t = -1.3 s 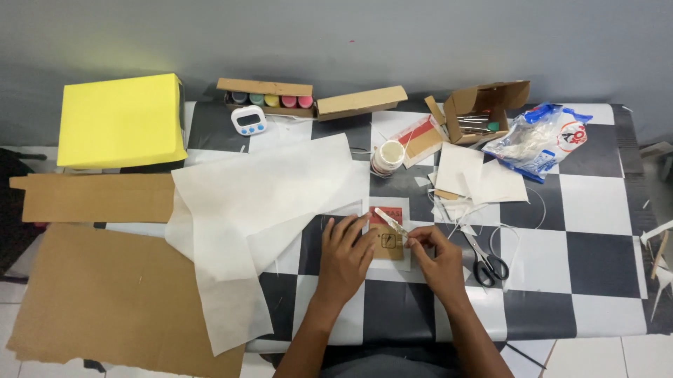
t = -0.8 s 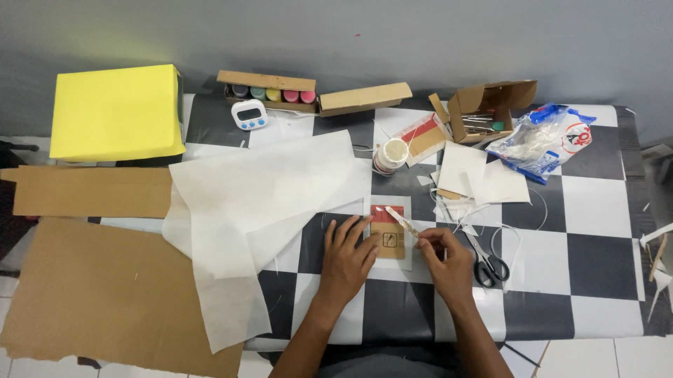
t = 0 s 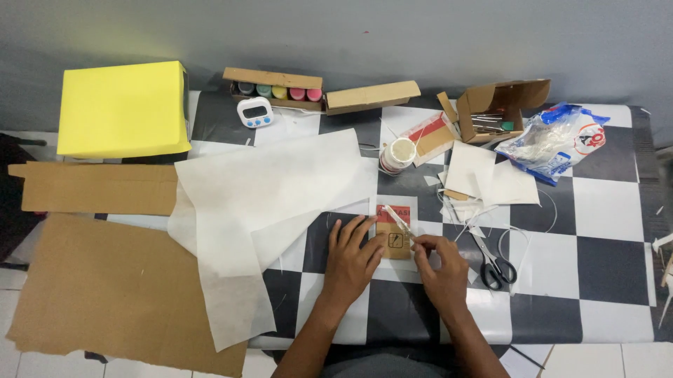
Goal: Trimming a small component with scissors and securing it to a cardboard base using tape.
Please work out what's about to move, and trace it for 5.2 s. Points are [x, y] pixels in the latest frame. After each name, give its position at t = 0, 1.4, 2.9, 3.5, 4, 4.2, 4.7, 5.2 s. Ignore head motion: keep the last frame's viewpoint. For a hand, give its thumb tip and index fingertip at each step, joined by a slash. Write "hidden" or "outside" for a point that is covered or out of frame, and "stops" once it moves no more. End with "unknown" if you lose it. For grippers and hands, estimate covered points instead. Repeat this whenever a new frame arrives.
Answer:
flat wooden glue applicator stick: [400, 222] [417, 227] [422, 224] [419, 222] [405, 221] [419, 223] [398, 223] [412, 223]
right hand: [418, 247]/[416, 241] [431, 250]/[430, 247] [437, 247]/[435, 245] [435, 246]/[433, 243] [423, 244]/[420, 242] [435, 246]/[433, 244] [415, 244]/[415, 241] [428, 248]/[427, 243]

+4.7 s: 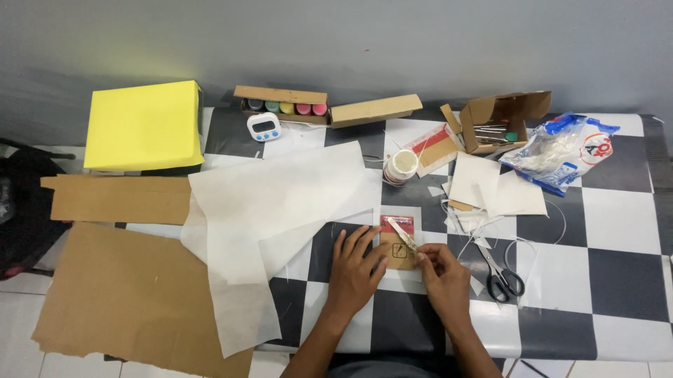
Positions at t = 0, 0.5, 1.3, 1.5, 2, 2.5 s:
flat wooden glue applicator stick: [402, 234] [416, 234] [398, 233] [406, 232] [433, 202] [412, 163]
right hand: [419, 255]/[419, 253] [432, 260]/[431, 255] [416, 253]/[413, 250] [424, 253]/[422, 251] [450, 227]/[451, 217] [419, 166]/[418, 158]

